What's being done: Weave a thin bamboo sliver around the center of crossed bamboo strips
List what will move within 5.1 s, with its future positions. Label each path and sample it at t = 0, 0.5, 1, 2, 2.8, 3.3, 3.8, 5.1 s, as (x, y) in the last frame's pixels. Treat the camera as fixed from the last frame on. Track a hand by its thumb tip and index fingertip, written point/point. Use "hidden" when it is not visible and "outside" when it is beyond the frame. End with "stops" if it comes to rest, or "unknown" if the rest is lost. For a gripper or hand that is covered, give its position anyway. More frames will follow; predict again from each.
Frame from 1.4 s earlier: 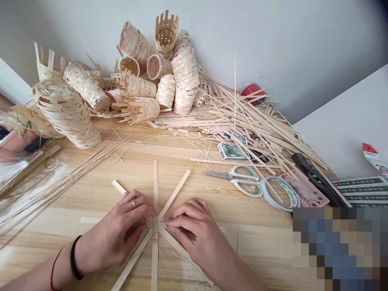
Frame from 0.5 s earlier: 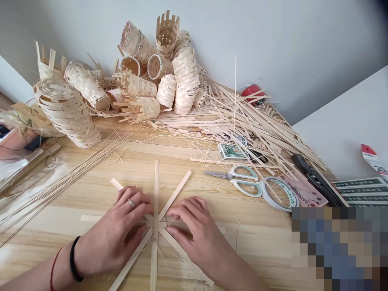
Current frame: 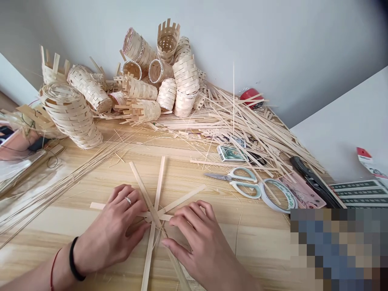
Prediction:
left hand: (144, 217)/(145, 220) (154, 248)/(158, 237) (143, 231)/(165, 220) (148, 233)/(153, 244) (154, 231)/(154, 244) (156, 235)/(158, 239) (155, 233)/(163, 236) (151, 232)/(152, 247)
right hand: (163, 235)/(170, 232) (170, 227)/(170, 238) (170, 229)/(168, 236) (170, 227)/(168, 239) (165, 230)/(168, 237) (166, 230)/(168, 234) (167, 231)/(169, 235) (169, 227)/(170, 237)

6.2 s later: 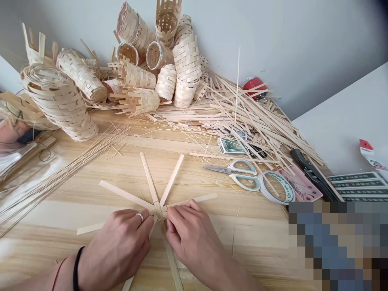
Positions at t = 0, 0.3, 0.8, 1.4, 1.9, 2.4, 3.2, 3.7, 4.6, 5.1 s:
star of crossed flat bamboo strips: (158, 211) (158, 211) (158, 209) (157, 209) (159, 212) (161, 203) (157, 206) stops
thin bamboo sliver: (159, 221) (159, 220) (159, 218) (159, 220) (159, 223) (160, 216) (158, 221) (156, 222) (155, 224) (151, 227)
left hand: (144, 229)/(147, 243) (143, 228)/(146, 241) (145, 223)/(147, 235) (151, 223)/(156, 227) (152, 223)/(157, 228) (148, 222)/(154, 222) (151, 210)/(150, 228) (150, 210)/(145, 228) (150, 208)/(141, 227) (150, 217)/(151, 224)
right hand: (172, 219)/(169, 232) (173, 219)/(170, 231) (172, 216)/(175, 230) (165, 222)/(168, 237) (161, 233)/(164, 248) (172, 220)/(170, 232) (173, 227)/(169, 238) (174, 224)/(170, 236) (171, 225)/(166, 231) (168, 226)/(165, 233)

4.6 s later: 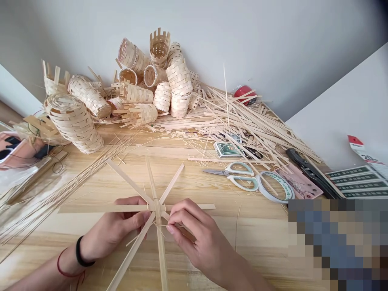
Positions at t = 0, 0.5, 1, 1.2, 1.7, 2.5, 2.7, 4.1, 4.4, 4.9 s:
star of crossed flat bamboo strips: (157, 209) (159, 210) (159, 208) (159, 207) (160, 205) (164, 201) (162, 203) (163, 204) (164, 203) (161, 207)
thin bamboo sliver: (158, 225) (155, 228) (148, 218) (148, 216) (146, 214) (148, 210) (148, 210) (146, 212) stops
left hand: (153, 210)/(146, 229) (153, 218)/(155, 225) (151, 217)/(153, 223) (151, 213)/(153, 220) (150, 215)/(147, 220) (147, 206)/(149, 219) (148, 210)/(150, 221) (148, 213)/(139, 225) (150, 214)/(143, 221) (148, 208)/(139, 224)
right hand: (173, 225)/(169, 231) (171, 226)/(168, 233) (174, 223)/(166, 228) (177, 222)/(167, 228) (180, 219)/(169, 224) (183, 217)/(172, 225) (182, 220)/(170, 228) (183, 221)/(170, 229) (185, 220)/(170, 228) (182, 224)/(169, 233)

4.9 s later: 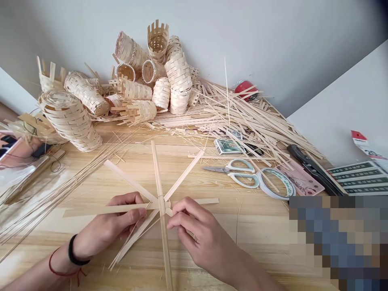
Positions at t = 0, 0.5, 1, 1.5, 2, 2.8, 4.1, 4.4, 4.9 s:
star of crossed flat bamboo strips: (161, 205) (162, 208) (171, 222) (169, 222) (170, 222) (166, 211) (165, 207) stops
thin bamboo sliver: (145, 212) (148, 213) (157, 227) (156, 227) (153, 227) (151, 215) stops
left hand: (148, 207)/(139, 222) (147, 209)/(140, 224) (156, 222)/(145, 242) (156, 224)/(146, 240) (155, 223)/(143, 239) (152, 214)/(141, 230) (157, 220)/(162, 229) (158, 216)/(162, 229) (159, 218)/(163, 225)
right hand: (183, 222)/(169, 232) (179, 213)/(171, 216) (169, 225)/(160, 232) (167, 229)/(159, 234) (172, 232)/(162, 245) outside (172, 232)/(173, 215) (170, 231)/(173, 213) (170, 229)/(175, 214)

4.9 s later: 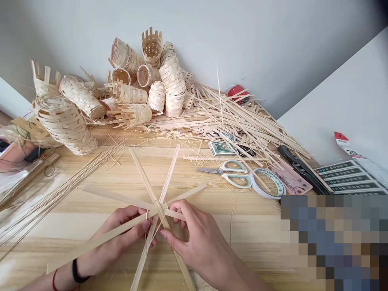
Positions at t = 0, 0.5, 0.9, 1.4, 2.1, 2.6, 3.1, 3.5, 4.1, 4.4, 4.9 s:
thin bamboo sliver: (147, 219) (148, 218) (147, 220) (147, 223) (149, 224) (154, 230) (152, 229) (155, 225) (156, 220) stops
left hand: (153, 220)/(157, 227) (152, 223)/(157, 220) (151, 226)/(155, 222) (157, 229)/(157, 229) (156, 221)/(154, 235) (157, 231)/(152, 238) (157, 228)/(155, 234) (155, 227)/(157, 237) (158, 238)/(159, 233) (157, 226)/(158, 232) (153, 222)/(151, 234)
right hand: (165, 231)/(169, 216) (169, 228)/(171, 211) (168, 229)/(171, 211) (165, 232)/(168, 216) (163, 231)/(165, 208) (164, 229)/(159, 234) (160, 232)/(156, 234) (169, 221)/(161, 227) (165, 225)/(159, 228) (164, 226)/(162, 229) (167, 221)/(166, 229)

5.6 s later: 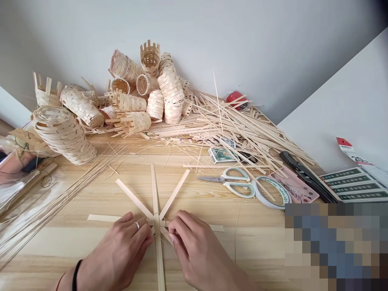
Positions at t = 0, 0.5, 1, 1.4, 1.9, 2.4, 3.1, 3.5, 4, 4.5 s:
star of crossed flat bamboo strips: (157, 223) (159, 216) (158, 217) (158, 217) (157, 215) (157, 216) (157, 218) stops
thin bamboo sliver: (158, 234) (160, 228) (160, 228) (160, 227) (159, 226) (158, 227) (158, 232) stops
left hand: (148, 235)/(148, 249) (150, 239)/(158, 214) (161, 249)/(162, 209) (154, 243)/(163, 208) (153, 243)/(161, 208) (152, 235)/(154, 231) (151, 228)/(152, 237) (151, 228)/(153, 241) (151, 228)/(153, 241) (151, 227)/(153, 238)
right hand: (174, 233)/(171, 244) (176, 228)/(174, 238) (171, 238)/(166, 235) (171, 236)/(166, 236) (172, 236)/(166, 231) (168, 235)/(166, 233) (166, 231)/(164, 240) (168, 232)/(164, 239) (171, 233)/(166, 239) (171, 229)/(168, 240)

